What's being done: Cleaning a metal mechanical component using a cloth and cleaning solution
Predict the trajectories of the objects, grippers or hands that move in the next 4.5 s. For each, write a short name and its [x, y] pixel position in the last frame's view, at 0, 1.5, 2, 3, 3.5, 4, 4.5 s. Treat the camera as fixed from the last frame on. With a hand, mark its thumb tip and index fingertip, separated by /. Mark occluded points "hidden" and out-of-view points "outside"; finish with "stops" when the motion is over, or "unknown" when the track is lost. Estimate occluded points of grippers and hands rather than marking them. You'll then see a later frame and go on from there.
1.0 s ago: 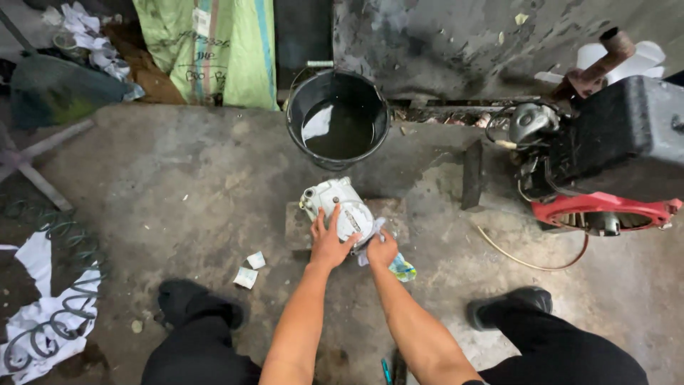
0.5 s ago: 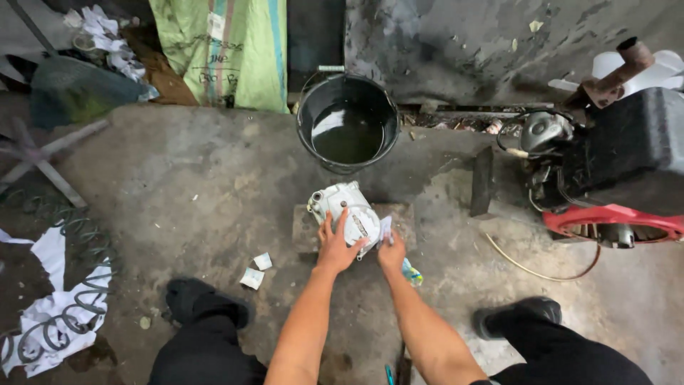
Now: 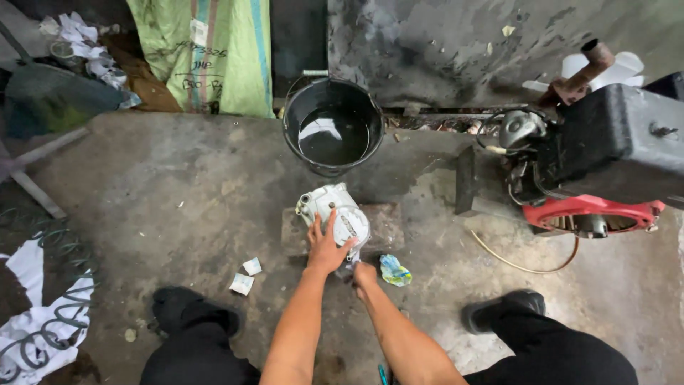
white cleaning cloth: [348, 272] [360, 253] [366, 249] [367, 225] [376, 223] [351, 214] [332, 183]
right hand: [353, 263]/[348, 264] [356, 252]/[358, 250] [363, 249]/[368, 248] [378, 208]/[373, 207] [377, 225]/[377, 222] [358, 207]/[357, 204] [328, 200]/[325, 195]

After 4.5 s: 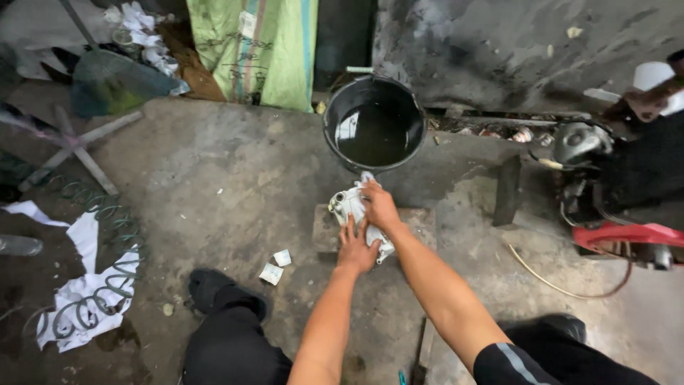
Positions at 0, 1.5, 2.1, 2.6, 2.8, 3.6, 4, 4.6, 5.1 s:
white metal engine cover: [357, 216] [369, 217] [371, 218] [371, 220] [371, 220] [370, 220] [371, 220] [362, 218] [371, 232]
white cleaning cloth: [367, 182] [394, 206] [406, 220] [405, 213] [406, 216] [406, 212] [406, 209] [380, 211] [395, 225]
left hand: [380, 240]/[366, 218] [383, 242]/[368, 215] [385, 243]/[369, 216] [385, 244]/[369, 217] [386, 243]/[370, 216] [399, 244]/[351, 225] [381, 231]/[347, 229] [383, 249]/[367, 242] [365, 258]/[347, 208]
right hand: [360, 199]/[358, 193] [395, 208]/[394, 206] [404, 221]/[402, 219] [401, 221]/[400, 220] [407, 232]/[405, 234] [400, 214]/[397, 215] [394, 213]/[393, 218] [367, 225]/[372, 193] [380, 240]/[384, 206]

